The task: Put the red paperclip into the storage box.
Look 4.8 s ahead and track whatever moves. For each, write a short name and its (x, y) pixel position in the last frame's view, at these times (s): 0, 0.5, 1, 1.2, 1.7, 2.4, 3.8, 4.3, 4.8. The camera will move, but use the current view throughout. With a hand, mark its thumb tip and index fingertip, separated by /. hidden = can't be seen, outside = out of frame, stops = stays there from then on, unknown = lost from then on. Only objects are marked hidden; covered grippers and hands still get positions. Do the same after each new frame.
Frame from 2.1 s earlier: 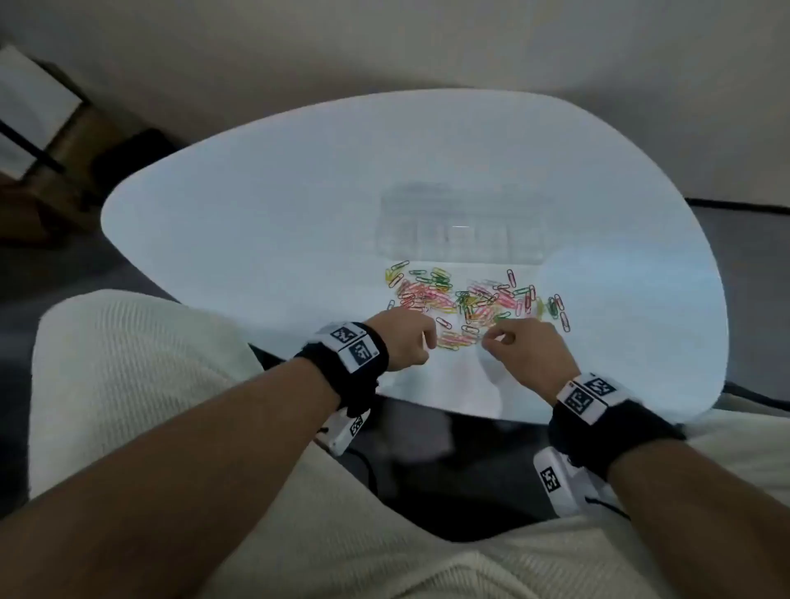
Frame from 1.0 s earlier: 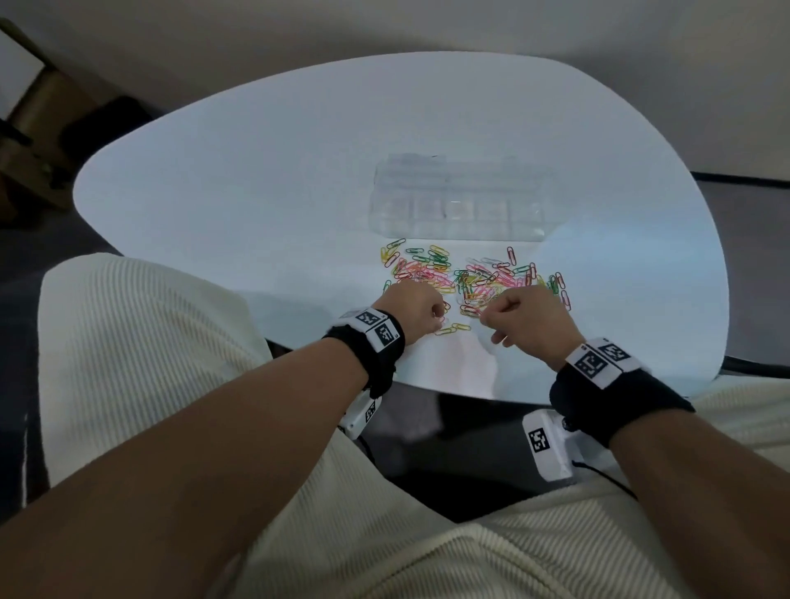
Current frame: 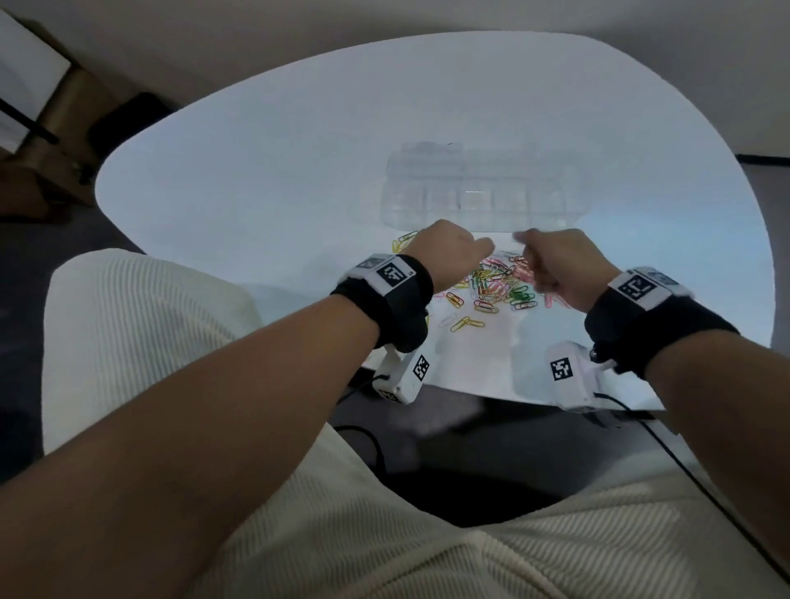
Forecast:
pink paperclip: hidden hidden hidden hidden (572, 207) hidden (557, 199) stops
left hand: (480, 247)/(470, 266) (487, 282)/(490, 282) (477, 282)/(478, 284) (480, 290)/(476, 290) (493, 206)/(494, 218) (524, 188)/(530, 186) (547, 234)/(560, 232) (505, 249)/(524, 251) (488, 261)/(493, 251)
right hand: (518, 235)/(532, 260) (506, 283)/(501, 284) (496, 283)/(487, 282) (495, 291)/(491, 292) (578, 207)/(577, 220) (603, 196)/(594, 196) (579, 255)/(577, 249) (577, 269)/(577, 262) (575, 259)/(561, 266)

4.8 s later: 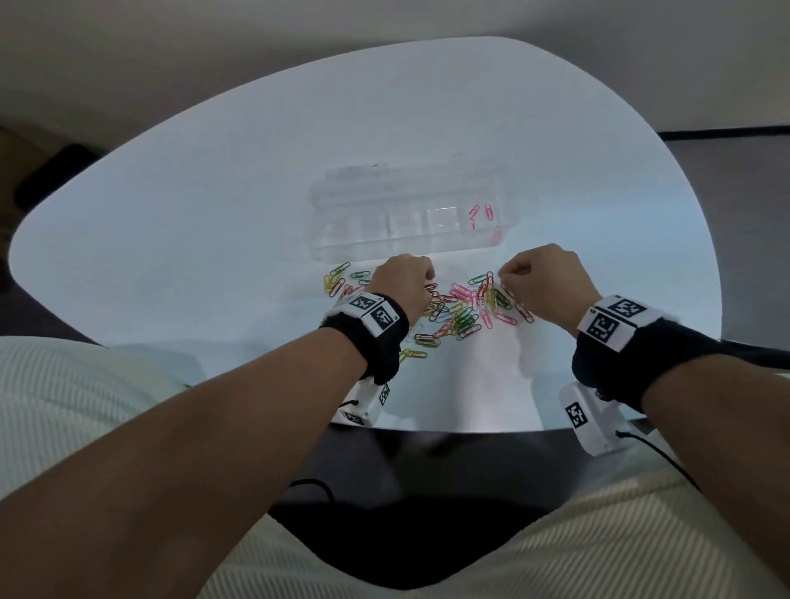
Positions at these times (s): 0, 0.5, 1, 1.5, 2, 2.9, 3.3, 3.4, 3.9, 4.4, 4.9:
left hand: (425, 286)/(431, 273) (429, 283)/(437, 281) (428, 286)/(440, 284) (441, 283)/(445, 267) (411, 278)/(423, 278) (437, 242)/(426, 267) (436, 270)/(402, 285) (432, 247)/(400, 266) (422, 190)/(437, 197) (432, 192)/(437, 184) (457, 266)/(472, 269)
right hand: (511, 274)/(500, 282) (516, 307)/(518, 292) (497, 315)/(496, 290) (516, 315)/(505, 306) (527, 290)/(527, 300) (504, 295)/(521, 295) (508, 289)/(529, 298) (507, 280)/(521, 281) (459, 179)/(464, 183) (480, 153)/(476, 178) (509, 244)/(488, 250)

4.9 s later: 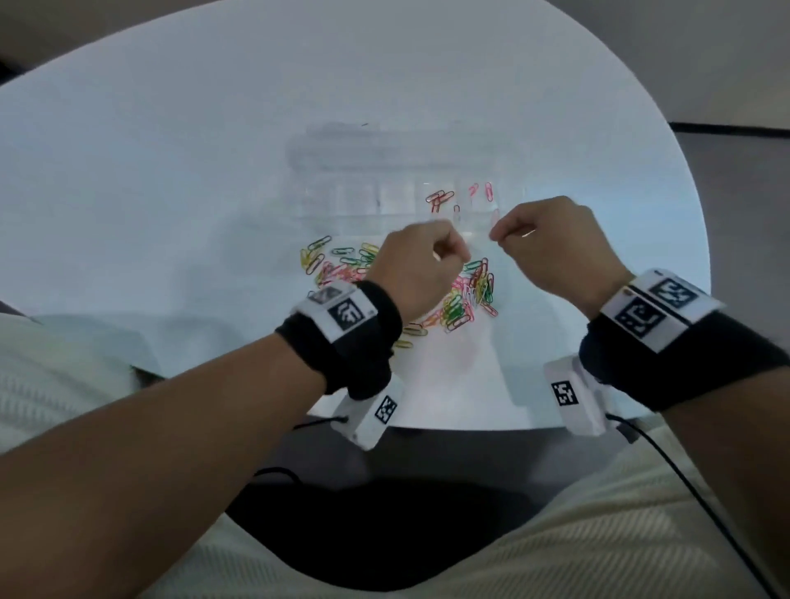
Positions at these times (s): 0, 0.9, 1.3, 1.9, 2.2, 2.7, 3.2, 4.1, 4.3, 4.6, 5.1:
left hand: (455, 254)/(472, 259) (470, 265)/(469, 259) (446, 270)/(453, 263) (448, 267)/(451, 265) (435, 256)/(443, 253) (447, 257)/(446, 257) (459, 270)/(450, 252) (463, 262)/(461, 266) (453, 251)/(454, 253) (399, 264)/(420, 259) (421, 293)/(409, 295)
right hand: (512, 233)/(488, 237) (513, 279)/(504, 268) (489, 274)/(492, 277) (531, 260)/(519, 267) (501, 259)/(502, 266) (495, 294)/(506, 297) (483, 293)/(507, 282) (494, 306)/(510, 303) (496, 274)/(512, 290) (487, 274)/(505, 273) (462, 280)/(441, 274)

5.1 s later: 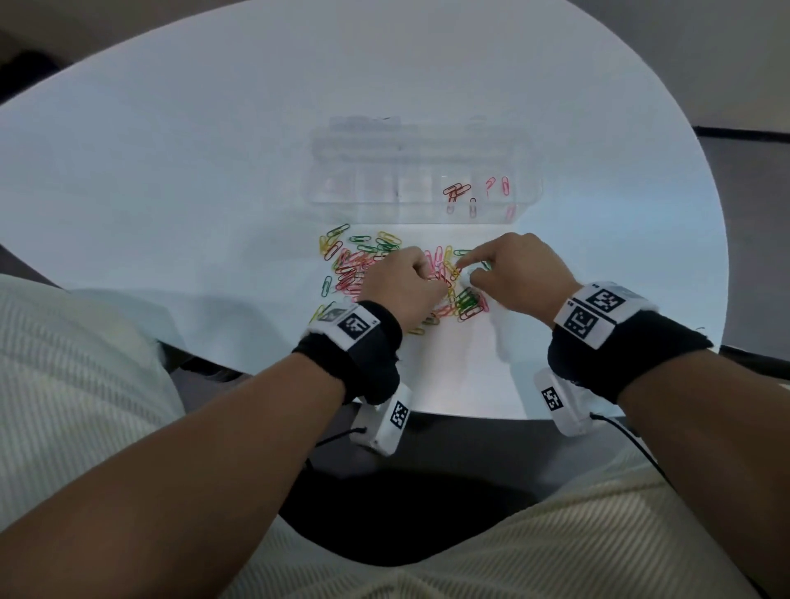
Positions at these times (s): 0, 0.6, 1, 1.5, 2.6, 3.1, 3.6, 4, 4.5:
left hand: (436, 281)/(424, 281) (454, 283)/(435, 287) (437, 291)/(428, 287) (445, 289)/(431, 296) (442, 223)/(463, 227) (444, 192)/(446, 206) (470, 171)/(476, 167) (449, 169)/(454, 136) (428, 256)/(427, 239)
right hand: (476, 271)/(456, 265) (473, 276)/(476, 277) (472, 286)/(484, 286) (467, 281)/(486, 286) (501, 138)/(488, 169) (529, 101)/(490, 178) (554, 100)/(517, 137) (507, 169)/(490, 158) (462, 256)/(458, 256)

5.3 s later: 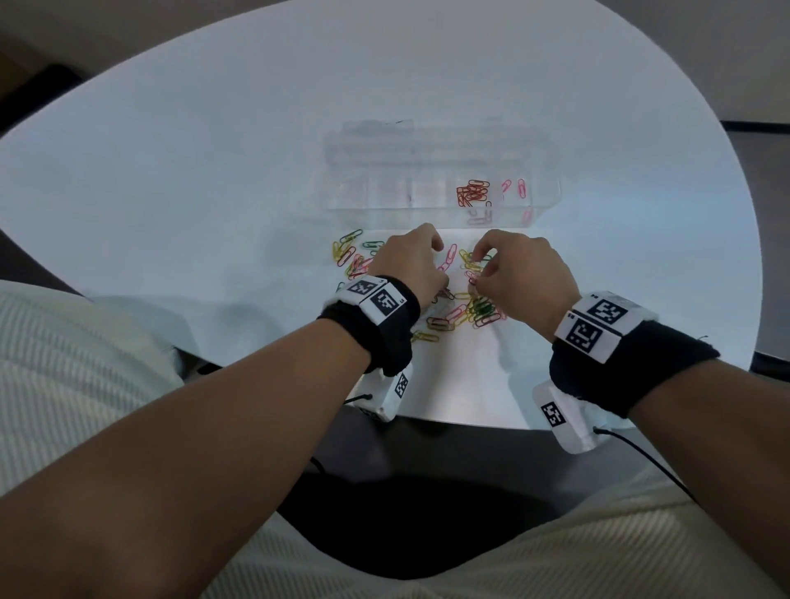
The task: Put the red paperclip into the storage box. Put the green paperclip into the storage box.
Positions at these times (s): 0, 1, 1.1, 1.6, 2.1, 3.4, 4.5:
left hand: (441, 272)/(441, 247) (430, 208)/(425, 242) (453, 225)/(434, 251) (465, 261)/(455, 255) (468, 238)/(471, 233) (564, 144)/(553, 121) (476, 260)/(472, 244)
right hand: (472, 283)/(473, 263) (457, 308)/(452, 307) (459, 307)/(455, 303) (474, 269)/(478, 279) (576, 154)/(578, 161) (613, 163)/(604, 161) (505, 287)/(506, 269)

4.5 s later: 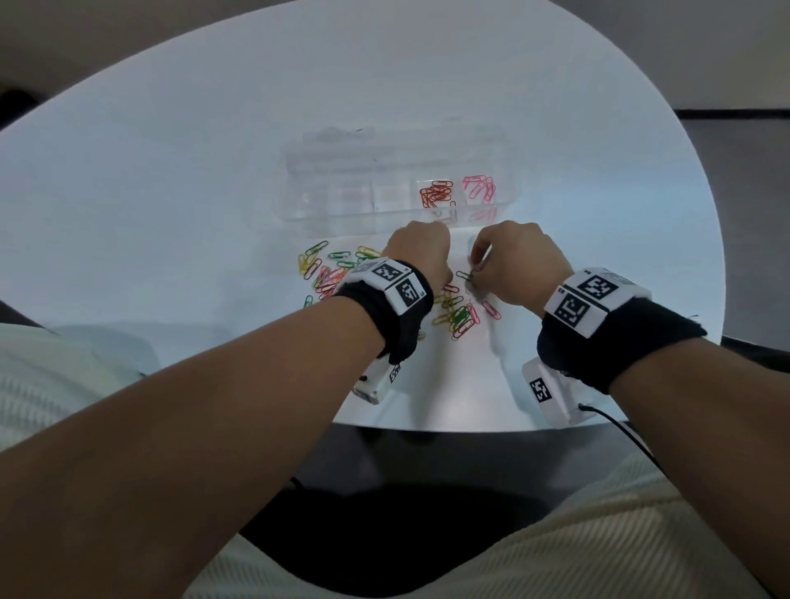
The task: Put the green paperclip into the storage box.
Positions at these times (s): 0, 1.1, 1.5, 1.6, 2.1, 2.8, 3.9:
green paperclip: hidden (464, 273) (465, 270) (467, 269) hidden hidden (402, 200)
yellow paperclip: hidden hidden hidden hidden (426, 378) (423, 395) (423, 395)
left hand: (444, 264)/(439, 248) (427, 255)/(420, 289) (455, 294)/(456, 292) (451, 298)/(451, 297) (457, 287)/(431, 296) (364, 172)/(390, 179) (394, 158)/(407, 174)
right hand: (474, 290)/(473, 271) (471, 283)/(473, 279) (474, 287)/(477, 287) (475, 287)/(480, 287) (490, 248)/(493, 254) (423, 188)/(430, 184) (507, 187)/(495, 225)

